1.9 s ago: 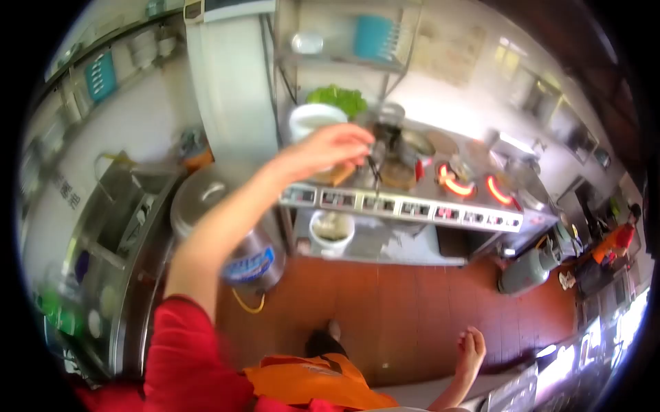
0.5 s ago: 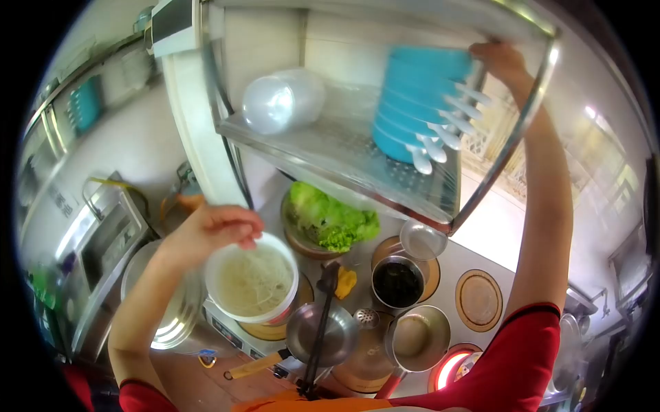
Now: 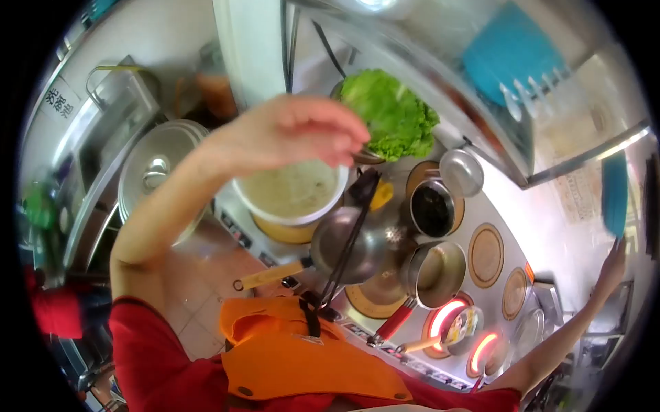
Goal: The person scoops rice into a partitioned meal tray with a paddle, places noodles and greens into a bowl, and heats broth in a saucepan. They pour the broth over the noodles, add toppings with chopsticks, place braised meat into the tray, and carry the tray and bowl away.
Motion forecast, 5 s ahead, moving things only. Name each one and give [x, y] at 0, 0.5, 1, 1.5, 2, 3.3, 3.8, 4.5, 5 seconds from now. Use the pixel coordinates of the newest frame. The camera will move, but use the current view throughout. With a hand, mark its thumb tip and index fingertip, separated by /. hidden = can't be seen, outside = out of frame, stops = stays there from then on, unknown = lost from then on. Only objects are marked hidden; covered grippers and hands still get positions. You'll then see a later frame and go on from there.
blue bowl with white interior and handle: [615, 194] [228, 307] [195, 120] [229, 118] [244, 122] [250, 118] [236, 129] [245, 235] outside
green lettuce leaf: hidden hidden hidden [395, 132] [404, 121] [277, 135] [264, 144] [286, 254] [352, 407]
green lettuce leaf: hidden hidden hidden hidden hidden [393, 126] [396, 116] [294, 249] [359, 402]
left hand: [344, 147]/[365, 137] [257, 249]/[313, 242] [162, 152]/[178, 137] [186, 149]/[199, 139] [201, 155]/[216, 146] [205, 156]/[217, 140] [194, 169]/[209, 157] [240, 228]/[280, 189] [341, 389]/[371, 373]
right hand: [617, 246]/[623, 235] [410, 336]/[405, 312] [385, 124]/[391, 120] [407, 108]/[409, 111] [433, 102]/[434, 100] [381, 122]/[379, 122] [409, 100]/[414, 96] [301, 234]/[307, 209] [360, 407]/[374, 400]

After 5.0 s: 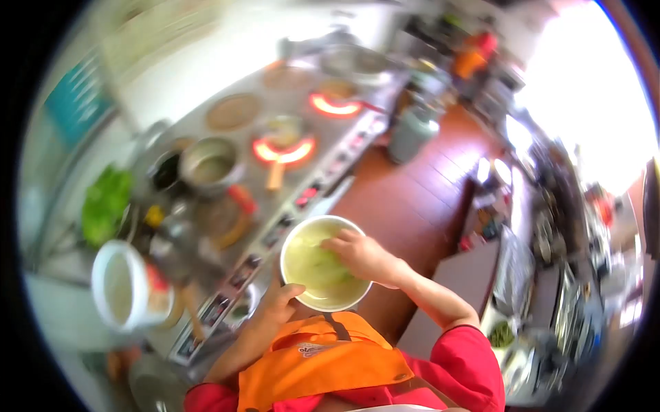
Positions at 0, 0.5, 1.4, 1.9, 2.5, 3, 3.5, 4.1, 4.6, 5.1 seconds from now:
blue bowl with white interior and handle: [327, 264] [462, 203] [513, 168] [521, 174] stops
long black chopsticks: [175, 280] [175, 280] [175, 280] [175, 280] [175, 280] [175, 280] [166, 266] [102, 221] [375, 77] [398, 56]
green lettuce leaf: [337, 267] [445, 209] [507, 175] hidden hidden hidden hidden hidden hidden hidden
green lettuce leaf: [328, 262] [448, 204] [510, 173] hidden hidden hidden hidden hidden hidden hidden
left hand: [298, 288]/[293, 251] [444, 204]/[442, 190] [506, 161]/[506, 162] [506, 170]/[502, 169] [378, 228]/[376, 230] [280, 288]/[277, 298] [192, 293]/[189, 297] [171, 286]/[170, 278] [385, 105]/[381, 107] [423, 84]/[427, 91]
right hand: [339, 259]/[323, 245] [461, 199]/[460, 187] [527, 184]/[525, 183] [533, 168]/[530, 168] [451, 147]/[447, 147] [402, 138]/[398, 140] [336, 168]/[331, 170] [346, 147]/[348, 148] [356, 136]/[358, 138] [407, 69]/[405, 66]

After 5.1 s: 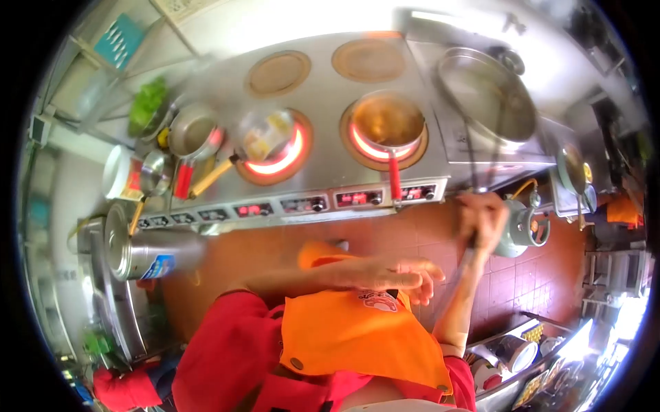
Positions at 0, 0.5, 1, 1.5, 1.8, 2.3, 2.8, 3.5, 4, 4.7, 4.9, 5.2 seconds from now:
red-handled saucepan: [389, 122] [389, 115] [405, 111] [400, 96] [442, 99] [530, 226] [546, 336] [523, 375] [519, 376] stops
long black chopsticks: [478, 175] [502, 267] [508, 278] [492, 326] [487, 365] outside outside outside outside outside stops
left hand: [424, 269]/[433, 276] [393, 168]/[401, 174] [386, 154]/[377, 159] [380, 135]/[370, 142] [416, 147]/[402, 154] [496, 269]/[489, 275] [526, 344]/[526, 342] [515, 375]/[516, 372] [513, 382]/[513, 378] [511, 374]/[512, 371] stops
right hand: [473, 211]/[480, 201] [514, 298]/[511, 292] [498, 315]/[496, 316] [466, 353]/[471, 339] [458, 377]/[461, 372] outside outside outside outside outside outside outside

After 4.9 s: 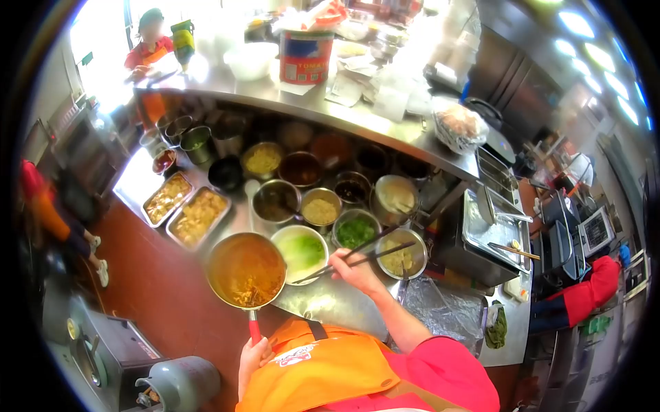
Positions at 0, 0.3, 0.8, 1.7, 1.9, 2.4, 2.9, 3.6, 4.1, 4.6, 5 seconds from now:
blue bowl with white interior and handle: [299, 254] [299, 254] [307, 278] [311, 286] stops
red-handled saucepan: [246, 270] [248, 272] [251, 278] [258, 289] [258, 289] [259, 287] [251, 281] [259, 275] [261, 270] [274, 262] [284, 257]
long black chopsticks: [353, 259] [354, 255] [353, 253] [390, 268] [351, 267] [342, 277] [373, 259] [401, 252] [393, 282] [399, 297] [381, 287]
green lettuce leaf: [302, 255] [302, 255] [307, 279] [317, 296] [317, 296] [317, 296] [317, 296] [317, 296] hidden hidden hidden
green lettuce leaf: [305, 245] [305, 245] [315, 271] [324, 283] [324, 283] [324, 283] [324, 283] [324, 283] hidden hidden hidden
left hand: [265, 338]/[263, 343] [268, 340]/[266, 345] [270, 346]/[267, 352] [279, 357]/[276, 359] [279, 359]/[276, 361] [277, 358]/[272, 361] [266, 348]/[261, 349] [276, 342]/[271, 342] [274, 338]/[267, 340] [271, 334]/[258, 331] [270, 334]/[254, 330]
right hand: [333, 259]/[332, 262] [340, 253]/[336, 258] [339, 252]/[339, 261] [393, 250]/[388, 252] [347, 257]/[343, 258] [348, 263]/[338, 269] [396, 247]/[381, 251] [423, 244]/[410, 246] [402, 270]/[392, 271] [383, 289]/[379, 289] [358, 279]/[354, 277]

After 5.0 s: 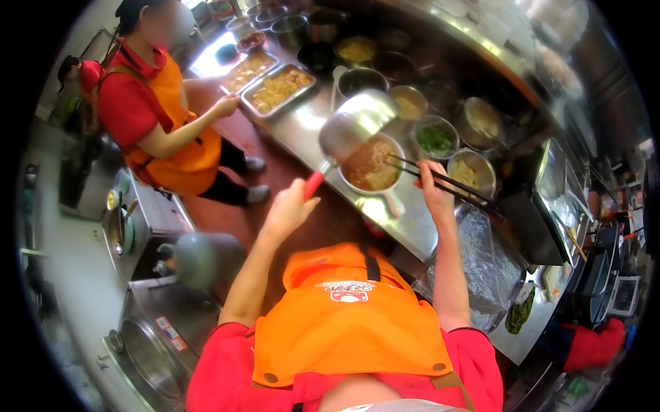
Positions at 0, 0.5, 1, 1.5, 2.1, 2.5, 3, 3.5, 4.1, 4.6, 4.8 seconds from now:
red-handled saucepan: [357, 125] [363, 125] [350, 115] [334, 150] [244, 249] [210, 268] [220, 255] [237, 238] [233, 234] stops
long black chopsticks: [443, 183] [449, 185] [463, 202] [475, 216] [319, 323] [262, 307] [263, 282] [298, 282] [295, 285] [300, 275] [300, 280]
left hand: [317, 200]/[302, 192] [319, 203]/[304, 195] [327, 203]/[317, 203] [328, 239]/[335, 246] [255, 315]/[280, 317] [238, 309]/[243, 317] [243, 290]/[251, 294] [271, 290]/[279, 288] [266, 292]/[274, 291] [260, 279]/[267, 282] [263, 281]/[268, 285]
right hand: [424, 166]/[420, 164] [432, 171]/[428, 166] [452, 190]/[447, 187] [473, 211]/[460, 204] [286, 329]/[276, 324] [290, 290]/[279, 279] [446, 84]/[443, 81] [442, 80]/[442, 72] [459, 66]/[457, 68] [401, 139]/[397, 141] [389, 162]/[387, 159]

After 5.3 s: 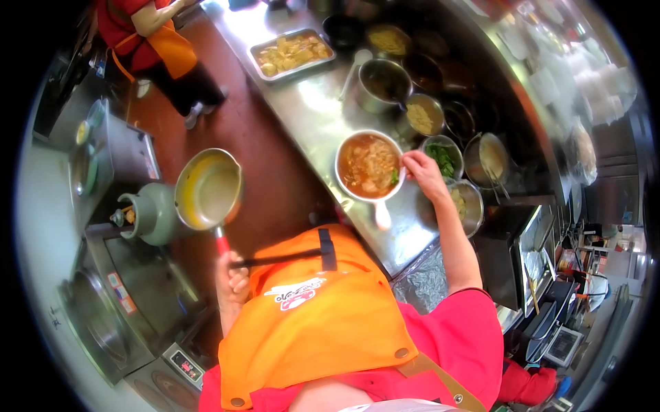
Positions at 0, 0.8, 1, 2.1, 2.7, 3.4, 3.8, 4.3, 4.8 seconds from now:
red-handled saucepan: [209, 190] [214, 178] [218, 175] [217, 172] [220, 177] [219, 200] [218, 197] [165, 182] [164, 330]
long black chopsticks: [265, 260] [264, 249] [268, 247] [265, 236] [280, 250] [272, 274] [282, 278] [286, 282] [203, 271]
pinch of chopped green herbs: hidden hidden hidden [435, 145] [432, 156] [397, 200] [397, 200] [397, 200] hidden
left hand: [227, 254]/[230, 262] [227, 243]/[235, 248] [231, 242]/[238, 247] [228, 232]/[235, 236] [236, 243]/[241, 250] [252, 264]/[256, 272] [244, 270]/[251, 280] [213, 278]/[223, 284] [232, 343]/[236, 340]
right hand: [404, 158]/[400, 158] [432, 156]/[436, 150] [439, 155]/[438, 150] [431, 151]/[429, 146] [426, 158]/[425, 148] [402, 175]/[399, 166] [417, 185]/[415, 175] [287, 316]/[249, 298] [249, 241]/[243, 242]

